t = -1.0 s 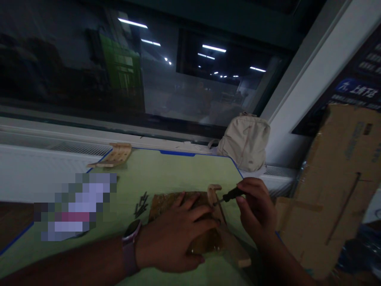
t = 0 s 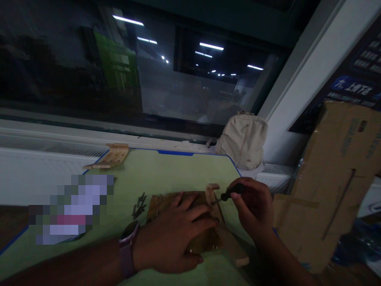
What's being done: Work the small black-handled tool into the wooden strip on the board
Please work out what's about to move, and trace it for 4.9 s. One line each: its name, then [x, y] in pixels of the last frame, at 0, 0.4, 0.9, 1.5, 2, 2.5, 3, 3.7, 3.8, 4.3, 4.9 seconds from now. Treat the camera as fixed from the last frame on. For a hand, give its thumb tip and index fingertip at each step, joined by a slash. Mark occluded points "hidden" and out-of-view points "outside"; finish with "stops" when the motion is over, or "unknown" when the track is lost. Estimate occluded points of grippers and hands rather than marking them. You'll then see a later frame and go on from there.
left hand: [201, 268]/[218, 226] [199, 264]/[217, 225] [199, 263]/[217, 226] [199, 262]/[217, 226] [199, 263]/[217, 226] [199, 263]/[217, 226] [198, 262]/[216, 226] [199, 263]/[217, 226] [199, 261]/[216, 226] stops
right hand: [232, 192]/[238, 183] [234, 191]/[233, 182] [233, 193]/[232, 184] [232, 194]/[232, 182] [231, 193]/[229, 180] [233, 192]/[231, 181] [233, 192]/[232, 179] [233, 193]/[229, 180] [230, 194]/[235, 180] [234, 192]/[233, 184] [234, 192]/[231, 184]

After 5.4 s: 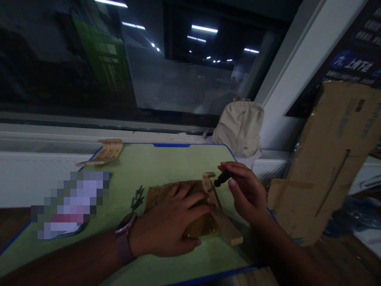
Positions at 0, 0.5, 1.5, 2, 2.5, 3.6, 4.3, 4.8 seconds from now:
right hand: [229, 180]/[225, 170] [228, 180]/[227, 169] [225, 180]/[227, 171] [222, 180]/[233, 173] [226, 176]/[231, 167] [225, 178]/[228, 169] [225, 178]/[230, 171] [226, 177]/[231, 171]

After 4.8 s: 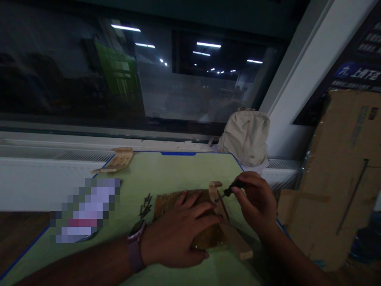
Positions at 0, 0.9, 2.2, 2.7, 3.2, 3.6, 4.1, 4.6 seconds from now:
right hand: [234, 186]/[239, 180] [233, 188]/[232, 177] [232, 186]/[242, 176] [232, 188]/[241, 177] [231, 189]/[238, 176] [239, 187]/[236, 179] stops

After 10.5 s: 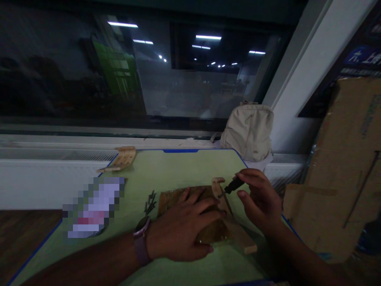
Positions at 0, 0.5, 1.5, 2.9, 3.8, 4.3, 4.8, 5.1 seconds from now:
right hand: [235, 189]/[236, 178] [235, 187]/[240, 179] [234, 186]/[238, 178] [236, 186]/[234, 173] [236, 183]/[243, 179] [239, 182]/[245, 178] [240, 183]/[244, 178] [239, 184]/[236, 173]

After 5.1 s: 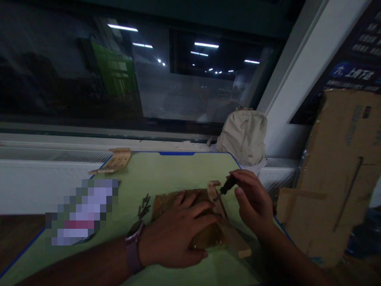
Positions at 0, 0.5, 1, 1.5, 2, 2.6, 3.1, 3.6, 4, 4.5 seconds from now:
right hand: [234, 187]/[231, 176] [231, 188]/[231, 178] [231, 189]/[234, 179] [231, 188]/[235, 177] [232, 188]/[242, 182] [232, 186]/[242, 181] [234, 186]/[242, 181] [230, 186]/[236, 178] [238, 187]/[237, 178] [235, 187]/[233, 176]

